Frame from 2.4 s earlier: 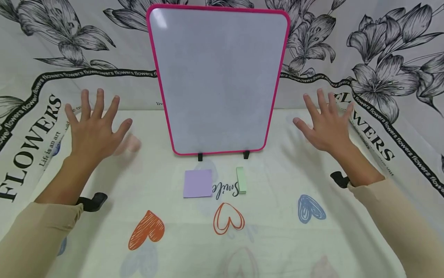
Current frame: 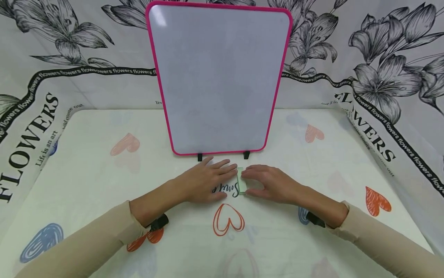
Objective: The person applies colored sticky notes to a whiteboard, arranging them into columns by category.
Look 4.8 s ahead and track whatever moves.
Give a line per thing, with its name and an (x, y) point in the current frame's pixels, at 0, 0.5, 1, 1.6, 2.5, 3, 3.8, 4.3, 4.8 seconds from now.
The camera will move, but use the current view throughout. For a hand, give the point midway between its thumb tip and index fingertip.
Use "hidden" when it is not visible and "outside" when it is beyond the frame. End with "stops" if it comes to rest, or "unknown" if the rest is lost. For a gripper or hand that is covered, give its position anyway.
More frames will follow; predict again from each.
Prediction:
right hand: (240, 186) (239, 186) (239, 184) (238, 184) (238, 181) (237, 180) (238, 181) (236, 177) (237, 172)

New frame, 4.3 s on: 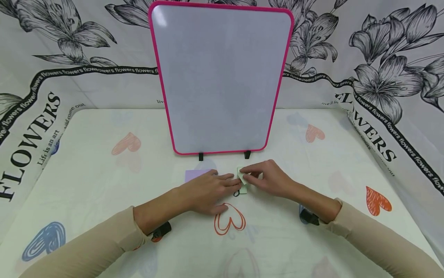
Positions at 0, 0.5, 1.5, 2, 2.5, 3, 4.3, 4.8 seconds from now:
narrow light green sticky note: (241, 175) (242, 174) (245, 142) (247, 118) (249, 90) (254, 76) stops
left hand: (230, 197) (229, 197) (229, 197) (231, 197) (232, 196) (236, 152) (244, 77) (244, 76)
right hand: (237, 177) (237, 171) (244, 145) (245, 120) (248, 92) (253, 77) stops

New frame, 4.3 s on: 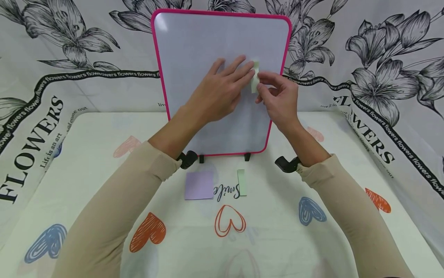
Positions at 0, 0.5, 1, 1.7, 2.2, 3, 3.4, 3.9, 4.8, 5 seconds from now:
right hand: (253, 78) (252, 79) (253, 75) (252, 76) (253, 79) (249, 114) (245, 154) (243, 184) (238, 190) (239, 191)

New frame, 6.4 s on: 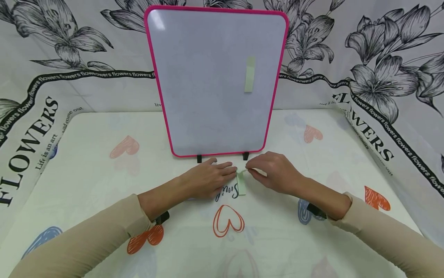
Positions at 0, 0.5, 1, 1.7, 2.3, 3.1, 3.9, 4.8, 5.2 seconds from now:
narrow light green sticky note: (243, 171) (251, 139) (251, 113) (249, 111) (250, 111) (248, 114) stops
right hand: (243, 172) (248, 142) (251, 116) (249, 116) (250, 115) (246, 121) (244, 122) (245, 117) (245, 121)

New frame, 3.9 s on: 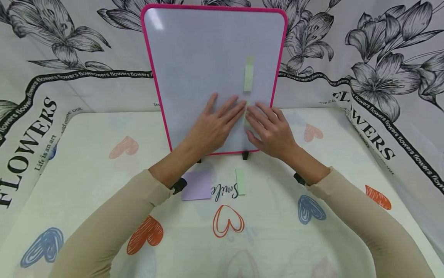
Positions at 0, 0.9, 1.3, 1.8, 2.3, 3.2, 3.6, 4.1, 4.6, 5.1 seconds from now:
left hand: (232, 116) (231, 117) (232, 118) (219, 128) (194, 166) (176, 185) stops
right hand: (243, 122) (243, 117) (243, 121) (234, 134) (210, 176) (203, 192) (201, 191) (201, 190) (199, 190) (196, 186)

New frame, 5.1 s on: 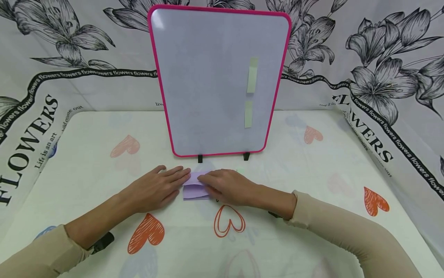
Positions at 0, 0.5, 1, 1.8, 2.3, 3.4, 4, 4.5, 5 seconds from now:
square purple sticky note: (196, 178) (197, 177) (196, 178) (197, 177) (196, 175) (202, 139) (203, 116) (203, 96) (207, 76)
left hand: (178, 185) (173, 187) (171, 196) (178, 197) (178, 197) (179, 198) (180, 198) stops
right hand: (198, 186) (197, 183) (199, 180) (199, 179) (199, 175) (208, 138) (209, 120) (209, 103) (212, 87)

